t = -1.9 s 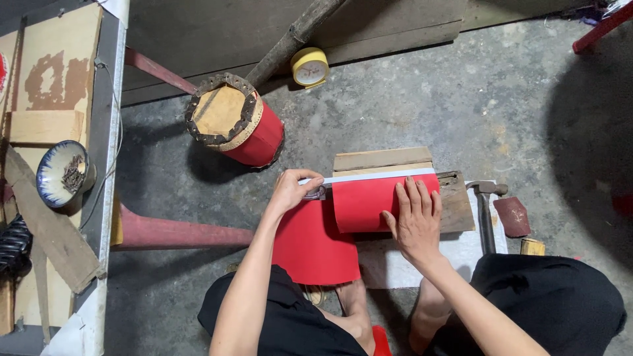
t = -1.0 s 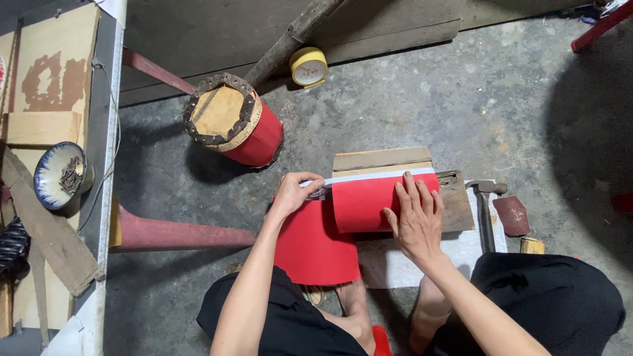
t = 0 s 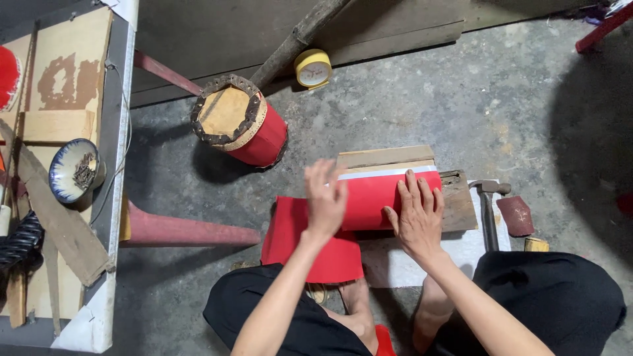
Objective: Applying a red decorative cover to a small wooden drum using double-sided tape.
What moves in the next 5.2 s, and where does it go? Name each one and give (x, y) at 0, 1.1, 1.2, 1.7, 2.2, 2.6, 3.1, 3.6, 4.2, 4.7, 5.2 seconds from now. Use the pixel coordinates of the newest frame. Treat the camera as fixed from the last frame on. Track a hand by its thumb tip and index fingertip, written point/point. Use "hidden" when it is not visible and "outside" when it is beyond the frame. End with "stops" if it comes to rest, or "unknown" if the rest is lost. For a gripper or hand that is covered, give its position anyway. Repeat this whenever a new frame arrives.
left hand: (342, 183)/(344, 167) (379, 198)/(367, 171) (379, 197)/(367, 171) (386, 196)/(377, 171) (393, 201)/(381, 170) (393, 201)/(381, 170) (392, 201)/(380, 170) (392, 200)/(379, 170) (392, 200)/(377, 170) (392, 200)/(376, 170) (389, 203)/(371, 171)
right hand: (384, 208)/(400, 184) (370, 207)/(381, 179) (372, 206)/(382, 177) (378, 204)/(386, 178) (416, 193)/(428, 168) (415, 192)/(430, 166) (410, 190)/(420, 165) (421, 187)/(429, 165) (426, 185)/(437, 164) (427, 184)/(437, 166) (427, 182)/(442, 164)

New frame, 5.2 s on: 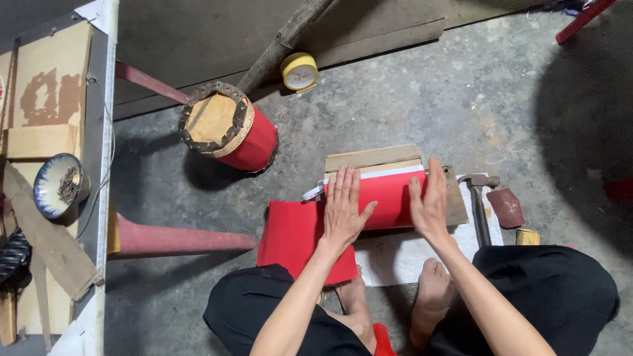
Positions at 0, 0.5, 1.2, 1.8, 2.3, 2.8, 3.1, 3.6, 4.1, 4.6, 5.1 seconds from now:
left hand: (379, 203)/(359, 171) (369, 200)/(352, 173) (373, 200)/(363, 174) (377, 199)/(363, 173) (376, 200)/(364, 173) (376, 201)/(364, 174) (376, 201)/(364, 174) (361, 202)/(340, 176) (357, 203)/(335, 177) (368, 202)/(356, 176) (339, 204)/(329, 181)
right hand: (414, 179)/(429, 161) (358, 208)/(364, 180) (364, 202)/(369, 175) (398, 192)/(409, 167) (423, 183)/(433, 162) (423, 183)/(424, 170) (421, 183)/(421, 172) (401, 188)/(415, 163) (394, 189)/(408, 165) (363, 205)/(371, 176) (432, 181)/(447, 167)

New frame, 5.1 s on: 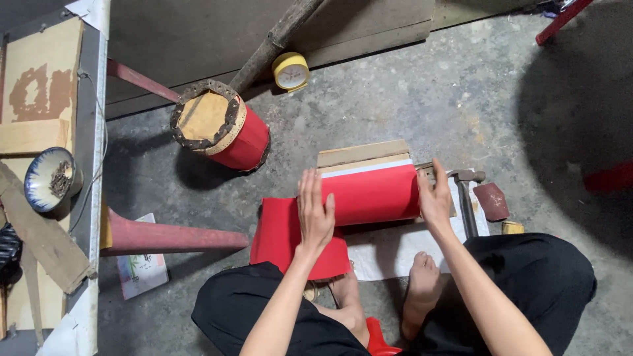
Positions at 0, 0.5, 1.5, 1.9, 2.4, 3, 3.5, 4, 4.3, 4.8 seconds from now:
left hand: (332, 195)/(322, 174) (327, 210)/(321, 205) (305, 177)/(310, 168) (312, 181)/(317, 177) (310, 177)/(314, 171) (308, 172)/(310, 163) (307, 177)/(309, 166) (309, 177)/(309, 167) (302, 178)/(302, 170) (294, 184)/(296, 177)
right hand: (421, 172)/(435, 159) (406, 192)/(418, 181) (361, 200)/(356, 180) (424, 185)/(424, 172) (478, 250)/(489, 248) (492, 247)/(492, 245) (489, 257)/(504, 259) (499, 255)/(509, 257) (509, 258)/(505, 257) (491, 254)/(500, 249)

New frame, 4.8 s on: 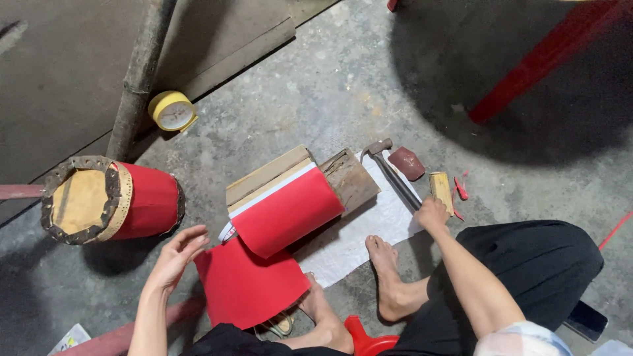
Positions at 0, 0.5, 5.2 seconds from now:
left hand: (203, 241)/(205, 230) (197, 238)/(200, 228) outside
right hand: (421, 214)/(427, 205) (405, 167)/(414, 168) unknown

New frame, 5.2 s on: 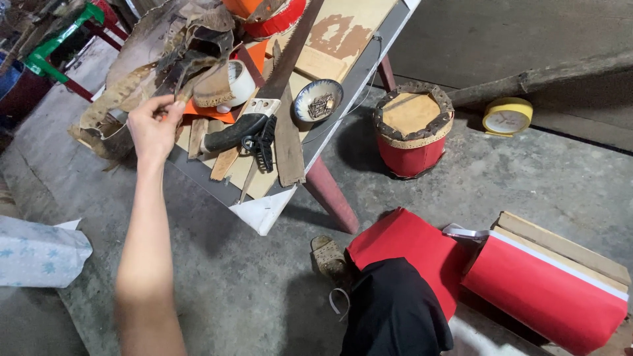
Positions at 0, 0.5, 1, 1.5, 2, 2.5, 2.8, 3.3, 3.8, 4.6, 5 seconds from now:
scrap strip of drum hide: (183, 79) (188, 90) (195, 108) stops
left hand: (184, 105)/(175, 98) (196, 111)/(188, 98) (170, 125)/(165, 106) (438, 228)/(443, 228) (468, 234)/(474, 228) (477, 236)/(485, 230) (475, 235)/(484, 231) (479, 235)/(484, 232) (462, 223)/(472, 214) (450, 200)/(457, 191) (453, 226)/(460, 223)

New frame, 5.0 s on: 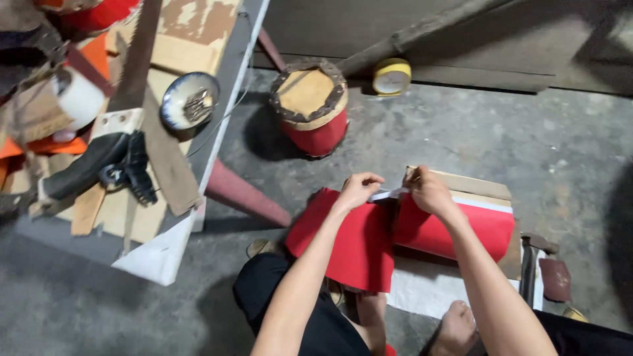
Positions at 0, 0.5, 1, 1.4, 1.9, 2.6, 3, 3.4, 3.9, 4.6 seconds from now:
left hand: (377, 186)/(383, 181) (395, 192)/(399, 188) (394, 189)/(395, 186) (395, 188)/(397, 185) (392, 187)/(398, 186) (390, 186)/(396, 187) (395, 188)/(399, 186) stops
right hand: (411, 184)/(409, 180) (406, 185)/(404, 182) (404, 185)/(401, 182) (402, 184)/(401, 181) (403, 187)/(400, 186) (398, 182)/(404, 182) (398, 182)/(403, 182) (401, 187)/(400, 185) (400, 188)/(405, 186) (394, 184)/(407, 179)

